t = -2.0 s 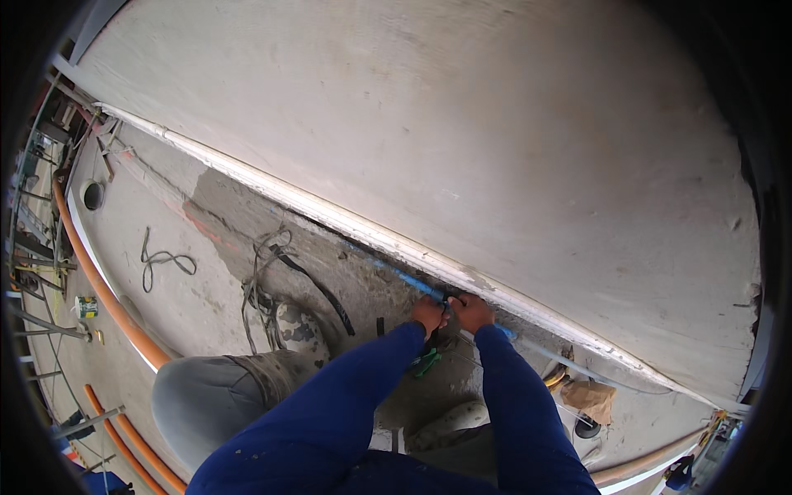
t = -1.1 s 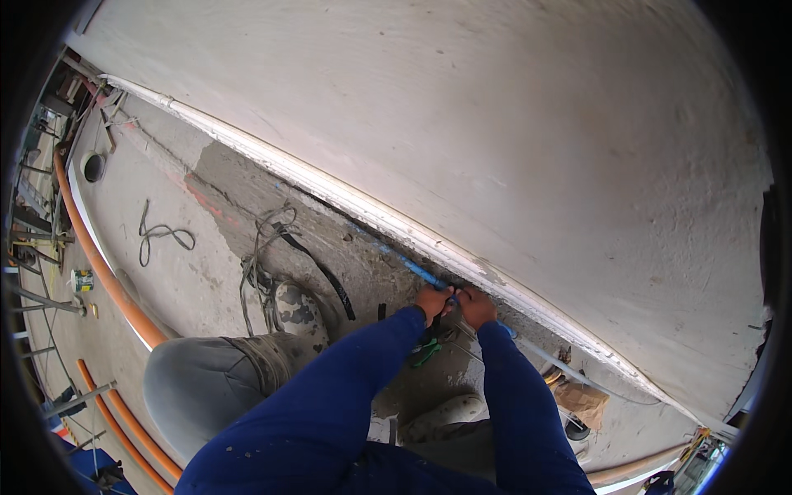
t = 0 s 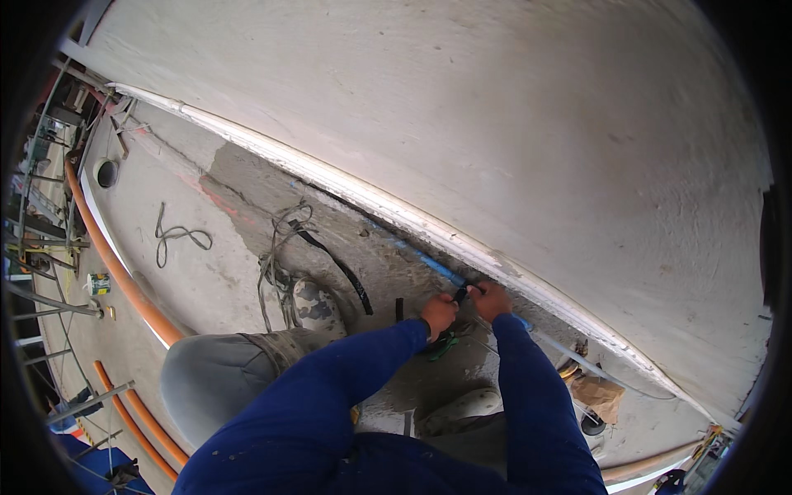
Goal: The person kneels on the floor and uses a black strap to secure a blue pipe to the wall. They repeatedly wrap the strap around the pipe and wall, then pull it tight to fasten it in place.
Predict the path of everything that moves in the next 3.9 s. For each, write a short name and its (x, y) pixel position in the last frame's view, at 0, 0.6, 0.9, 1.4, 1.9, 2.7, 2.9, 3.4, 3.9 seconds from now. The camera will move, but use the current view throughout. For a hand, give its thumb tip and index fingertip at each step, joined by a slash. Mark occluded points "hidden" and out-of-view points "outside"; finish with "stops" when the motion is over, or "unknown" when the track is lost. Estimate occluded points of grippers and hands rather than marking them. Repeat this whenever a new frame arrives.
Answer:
black rubber strap: (459, 297) (452, 299) (457, 291) (458, 296) (457, 297) (459, 300) (456, 300) (464, 291) (475, 284)
left hand: (457, 303)/(456, 308) (439, 305)/(439, 311) (446, 295)/(442, 296) (449, 304)/(448, 308) (453, 309)/(452, 315) (455, 313)/(456, 318) (452, 313)/(453, 317) (458, 298)/(461, 304) (470, 278)/(470, 287)

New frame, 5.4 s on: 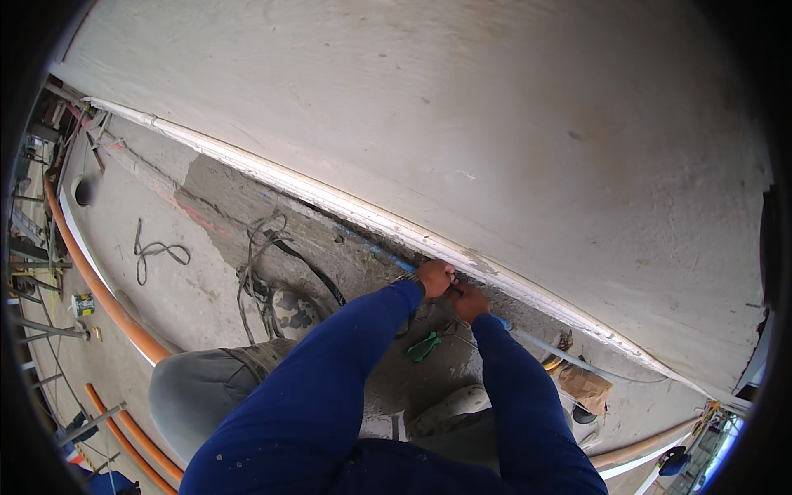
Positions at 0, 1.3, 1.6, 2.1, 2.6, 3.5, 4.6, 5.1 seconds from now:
black rubber strap: (454, 286) (449, 292) (450, 287) (449, 289) (426, 280) (429, 286) (422, 303) (441, 290)
left hand: (451, 276)/(449, 279) (438, 305)/(450, 283) (443, 289)/(445, 276) (441, 289)/(446, 274) (439, 295)/(433, 286) (442, 302)/(442, 307) (415, 317)/(410, 308) (436, 290)/(434, 286)

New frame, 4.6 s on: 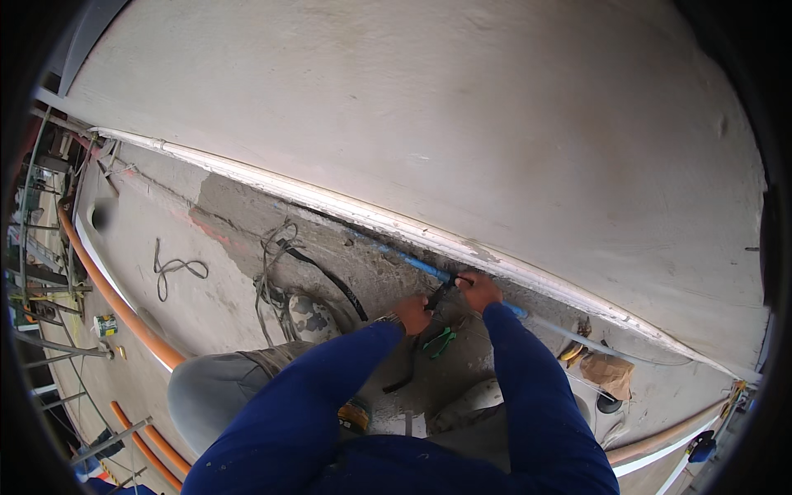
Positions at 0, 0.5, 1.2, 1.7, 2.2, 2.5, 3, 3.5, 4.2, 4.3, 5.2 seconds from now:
black rubber strap: (434, 299) (452, 285) (449, 290) (447, 291) (446, 292) (446, 290) (445, 292) (448, 291) (462, 283) (468, 279) (468, 279)
left hand: (429, 314)/(424, 305) (447, 286)/(446, 282) (447, 298)/(446, 304) (442, 302)/(442, 307) (442, 302)/(445, 309) (441, 301)/(443, 309) (442, 303)/(443, 311) (445, 304)/(446, 311) (458, 291)/(455, 297) (464, 284)/(461, 291) (464, 277)/(463, 277)

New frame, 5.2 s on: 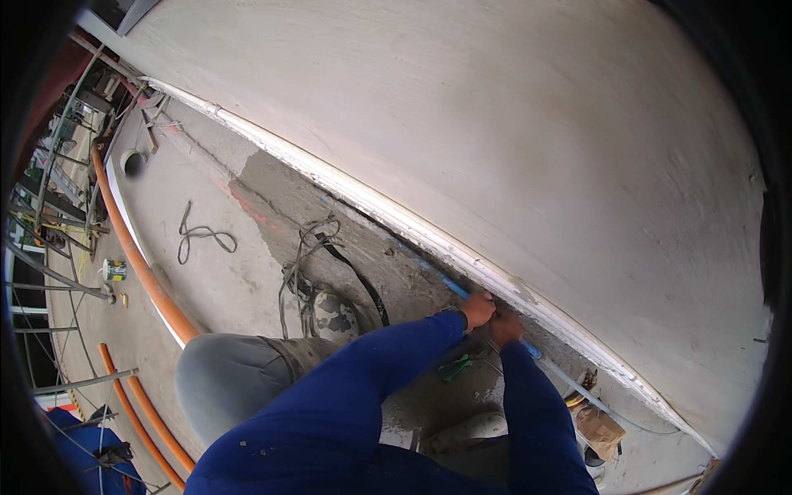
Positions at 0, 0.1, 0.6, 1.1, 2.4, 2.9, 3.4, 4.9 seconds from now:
black rubber strap: (495, 311) (488, 307) (485, 306) (483, 308) (456, 290) (462, 300) (456, 302) (466, 318)
left hand: (493, 308)/(491, 308) (486, 309)/(485, 307) (469, 327)/(485, 309) (475, 314)/(487, 300) (479, 316)/(474, 304) (486, 316)/(482, 325) (469, 325)/(462, 322) (455, 331)/(454, 319)

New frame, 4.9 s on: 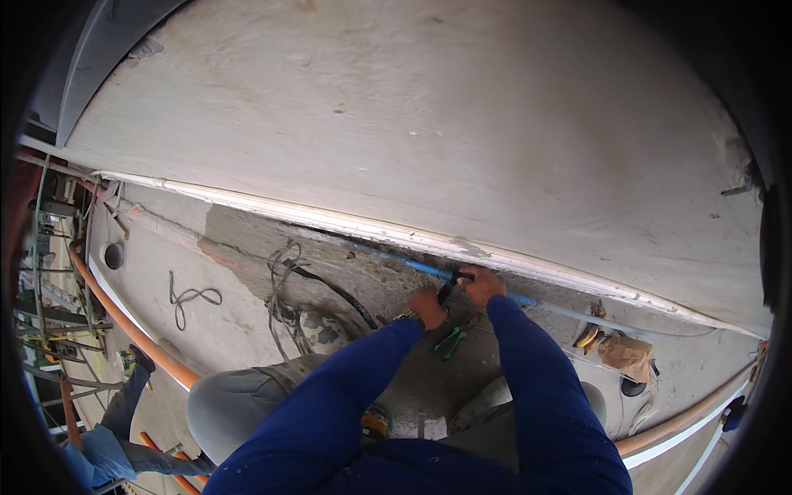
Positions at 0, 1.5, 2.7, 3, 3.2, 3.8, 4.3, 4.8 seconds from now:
black rubber strap: (445, 292) (468, 286) (451, 302) stops
left hand: (440, 308)/(436, 297) (470, 299)/(468, 299) (452, 321)/(450, 327) stops

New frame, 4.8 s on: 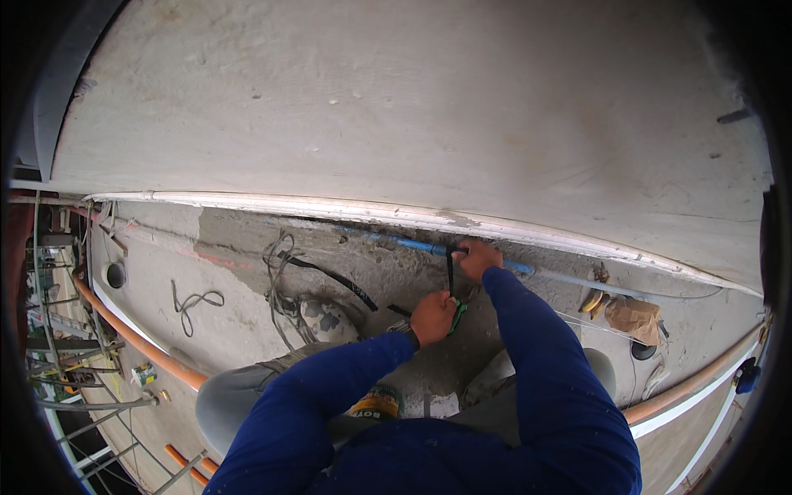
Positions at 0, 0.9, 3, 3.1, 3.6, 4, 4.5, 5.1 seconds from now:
black rubber strap: (450, 276) (465, 266) (440, 241) (441, 241) (437, 241) (438, 241) (449, 241) (428, 244)
left hand: (452, 298)/(450, 305) (467, 237)/(468, 247) (446, 270)/(445, 271) (445, 272)/(445, 273) (451, 269)/(450, 271) (457, 263)/(454, 267) (445, 263)/(446, 262) (459, 261)/(453, 251)

